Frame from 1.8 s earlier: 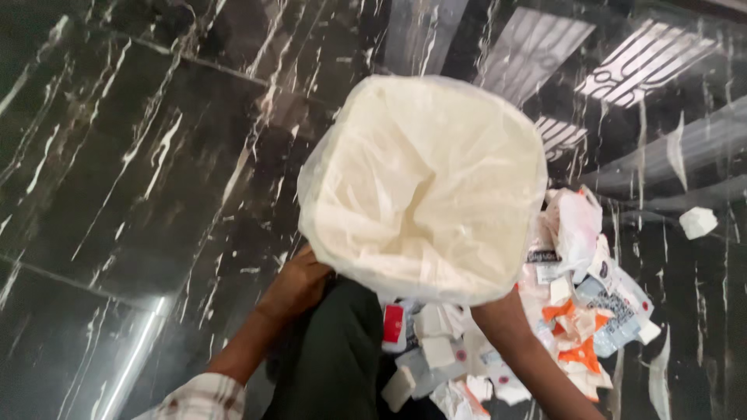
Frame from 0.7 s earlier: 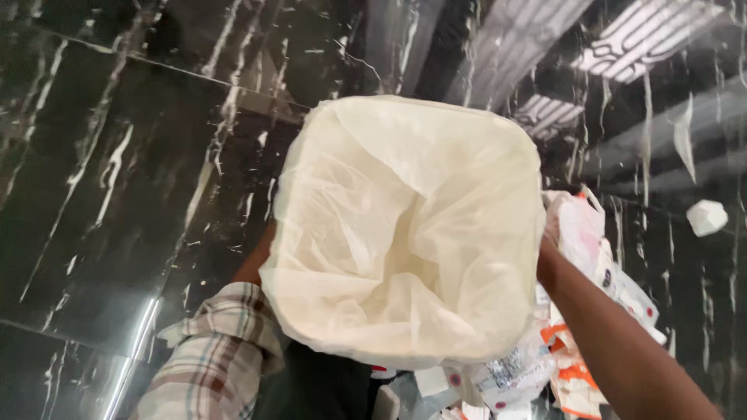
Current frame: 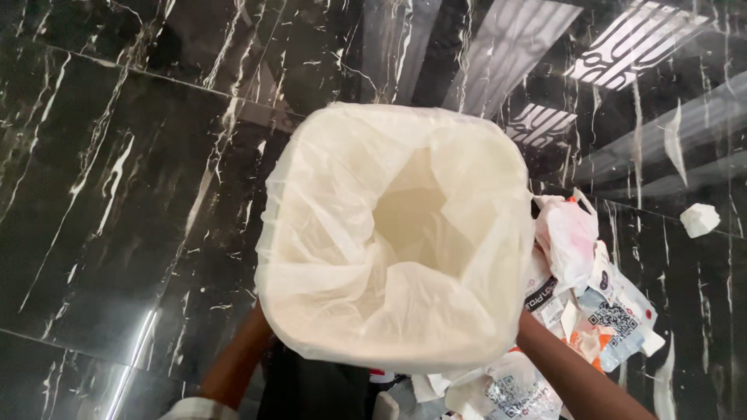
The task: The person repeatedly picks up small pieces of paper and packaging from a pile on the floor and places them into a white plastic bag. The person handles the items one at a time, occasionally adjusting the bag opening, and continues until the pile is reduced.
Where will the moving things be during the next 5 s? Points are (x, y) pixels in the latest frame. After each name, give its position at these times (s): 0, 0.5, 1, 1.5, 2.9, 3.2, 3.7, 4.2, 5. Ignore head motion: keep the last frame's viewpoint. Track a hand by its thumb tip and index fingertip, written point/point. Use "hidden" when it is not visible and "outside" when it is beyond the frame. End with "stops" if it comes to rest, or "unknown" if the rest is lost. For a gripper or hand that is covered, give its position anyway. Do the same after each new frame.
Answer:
white plastic bag lining a bin: (394, 236) (405, 234) (409, 247) (400, 267) (376, 228) (367, 222) (362, 220) (370, 218) (370, 218)
white foam chunk: (699, 219) (699, 219) (699, 219) (699, 219) (699, 219) (699, 219) (699, 219) (648, 254) (492, 312)
left hand: (311, 275)/(319, 276) (216, 210)/(219, 196) (340, 244)/(352, 219) (361, 248)/(376, 203) (344, 229)/(343, 190) (335, 231)/(339, 192) (301, 240)/(315, 192) (308, 236)/(316, 192) (361, 199)/(362, 165)
right hand: (455, 265)/(447, 260) (554, 228)/(551, 215) (463, 263)/(462, 256) (401, 385)/(375, 369) (421, 275)/(412, 257) (578, 258)/(580, 245) (631, 267)/(687, 256) (614, 265)/(657, 244) (481, 332)/(502, 287)

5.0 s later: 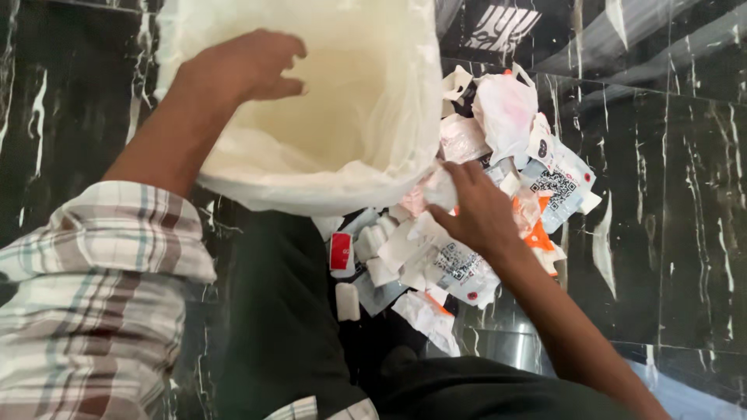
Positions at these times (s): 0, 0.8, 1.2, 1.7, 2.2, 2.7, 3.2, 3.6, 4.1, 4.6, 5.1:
white plastic bag lining a bin: (301, 93) (301, 93) (301, 93) (301, 93) (301, 93) (296, 96) (266, 99) (275, 107) (290, 97) (270, 90) (270, 90)
white foam chunk: (439, 189) (416, 203) (416, 203) (416, 203) hidden hidden hidden hidden hidden hidden hidden
small white foam block: (589, 202) (589, 202) (589, 202) (597, 197) (647, 234) (366, 85) (334, 120) (319, 137) (307, 151) stops
left hand: (297, 91)/(294, 54) (310, 117)/(311, 94) (301, 116)/(296, 95) (309, 121)/(302, 102) (307, 86)/(308, 56) (277, 24)/outside (272, 30)/outside (300, 63)/(305, 5) (293, 110)/(294, 21) (294, 107)/(297, 42) (293, 103)/(293, 51)
right hand: (429, 209)/(446, 162) (569, 255)/(570, 251) (604, 247)/(612, 245) (583, 212)/(600, 192) (622, 241)/(656, 242) (383, 117)/(378, 35) (355, 139)/(346, 81) (350, 175)/(336, 74) (438, 80)/(434, 57) (491, 169)/(527, 135) (530, 143)/(541, 147)

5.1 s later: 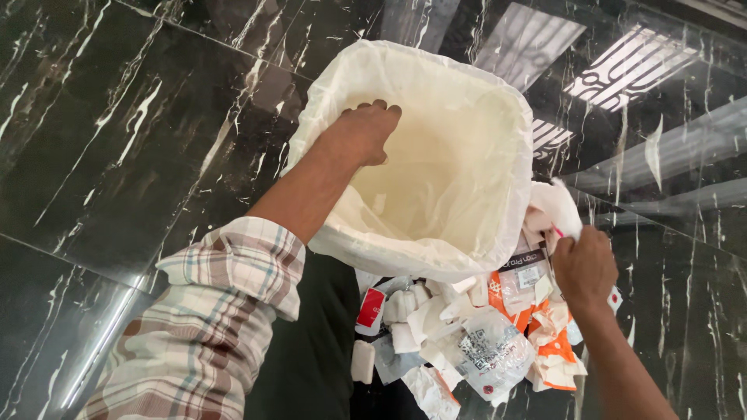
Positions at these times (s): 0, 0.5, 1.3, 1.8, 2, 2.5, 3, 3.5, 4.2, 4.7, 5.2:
small white and pink carrier bag: (557, 212) (569, 240) (566, 126) (447, 121) (445, 129) (396, 206) hidden hidden (376, 197) stops
left hand: (376, 161)/(387, 122) (371, 160)/(377, 123) (416, 101)/(403, 112) (456, 122)/(442, 32) (463, 131)/(472, 45) (402, 210)/(412, 189) (365, 219)/(371, 210) (428, 198)/(435, 193) (415, 170)/(425, 144) (405, 180)/(414, 152) (403, 179)/(415, 150)
right hand: (570, 237)/(578, 244) (585, 233)/(586, 242) (587, 161)/(591, 124) (436, 193)/(433, 179) (432, 215)/(418, 192) (431, 208)/(424, 201) (426, 215)/(421, 208) (439, 188)/(434, 171) (612, 258)/(612, 254) (590, 288)/(586, 277) (588, 292)/(580, 281)

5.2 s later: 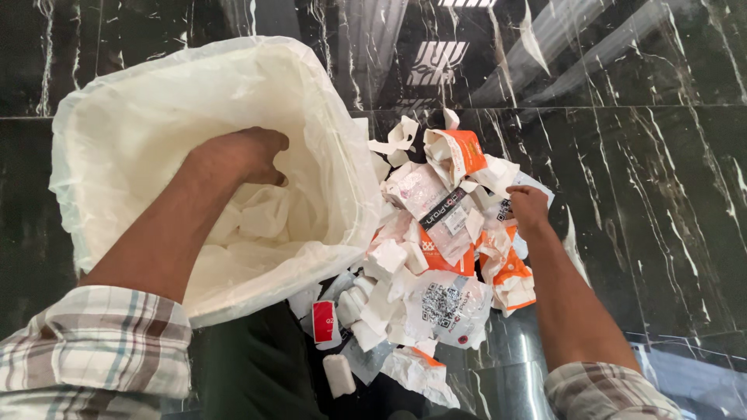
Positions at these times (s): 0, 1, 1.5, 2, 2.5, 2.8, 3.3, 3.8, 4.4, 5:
small white foam block: hidden (484, 183) (517, 186) (434, 109) hidden hidden hidden (297, 194) stops
left hand: (280, 186)/(281, 150) (284, 186)/(288, 147) (278, 175)/(288, 142) (257, 156)/(289, 135) (264, 157)/(289, 136) (311, 208)/(300, 198) (305, 243)/(304, 227) (306, 173)/(304, 161) (298, 97)/(275, 88) (299, 107)/(287, 94)
right hand: (517, 199)/(507, 192) (482, 186)/(495, 179) (508, 185)/(533, 180) (425, 143)/(438, 90) (364, 180)/(367, 135) (342, 205)/(323, 164) (352, 194)/(328, 174) (353, 198)/(331, 183) (339, 212)/(338, 202) (510, 168)/(513, 162)

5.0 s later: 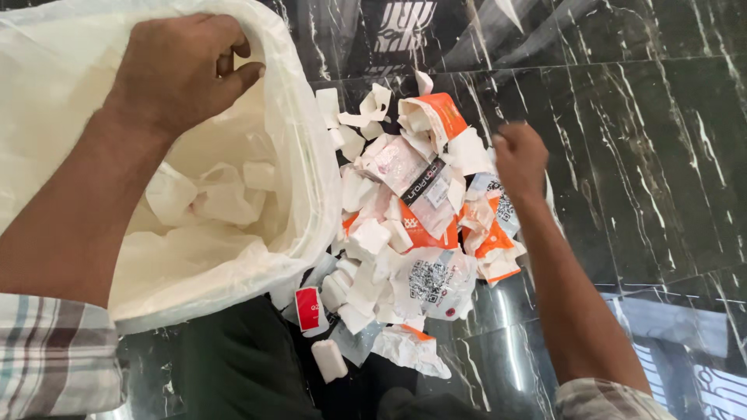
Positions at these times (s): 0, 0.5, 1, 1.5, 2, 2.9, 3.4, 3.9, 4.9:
white ActionPro pouch with QR code: (500, 205) (505, 189) (590, 119) (459, 51) (41, 195) (232, 184) (196, 184) (195, 195) (195, 195)
small white foam block: hidden hidden (535, 198) (535, 198) (535, 198) (535, 198) (538, 185) (497, 180) (225, 146)
left hand: (251, 71)/(234, 55) (261, 66)/(246, 60) (249, 19)/(251, 41) outside/(223, 7) outside (253, 206)/(264, 192) (234, 215)/(235, 196) (232, 152)/(226, 132) (223, 69)/(246, 116)
right hand: (498, 135)/(502, 129) (517, 194)/(523, 197) (623, 126)/(638, 97) (554, 87)/(571, 50) (232, 223)/(200, 223) (266, 191)/(257, 181) (544, 165)/(568, 150) (534, 207)/(547, 198) (229, 196)/(113, 75)

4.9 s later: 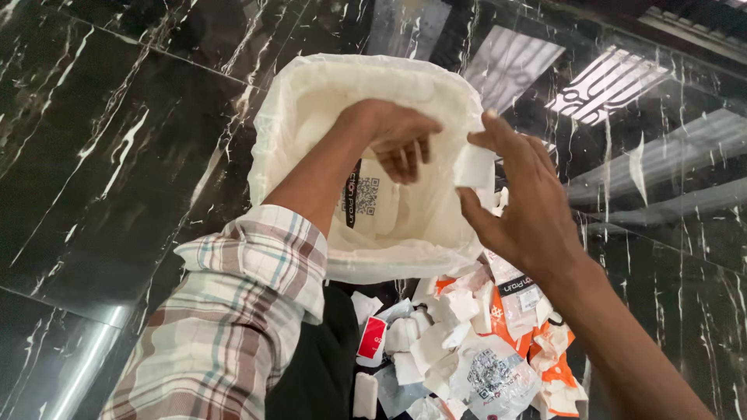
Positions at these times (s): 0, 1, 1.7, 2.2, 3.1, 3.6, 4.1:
small white foam block: (473, 166) hidden (371, 225) stops
folded white paper scrap: hidden hidden hidden hidden hidden (549, 222) (517, 174)
left hand: (439, 128)/(424, 160) (394, 207)/(397, 185) (390, 198)/(389, 187) (403, 185)/(388, 177) (402, 181)/(386, 173) (451, 166)/(428, 165) (515, 164)/(511, 166)
right hand: (464, 192)/(492, 112) (441, 177)/(455, 125) (508, 155)/(515, 137) (484, 271)/(471, 245) (470, 257)/(470, 248) (573, 216)/(566, 211) (535, 162)/(535, 149)

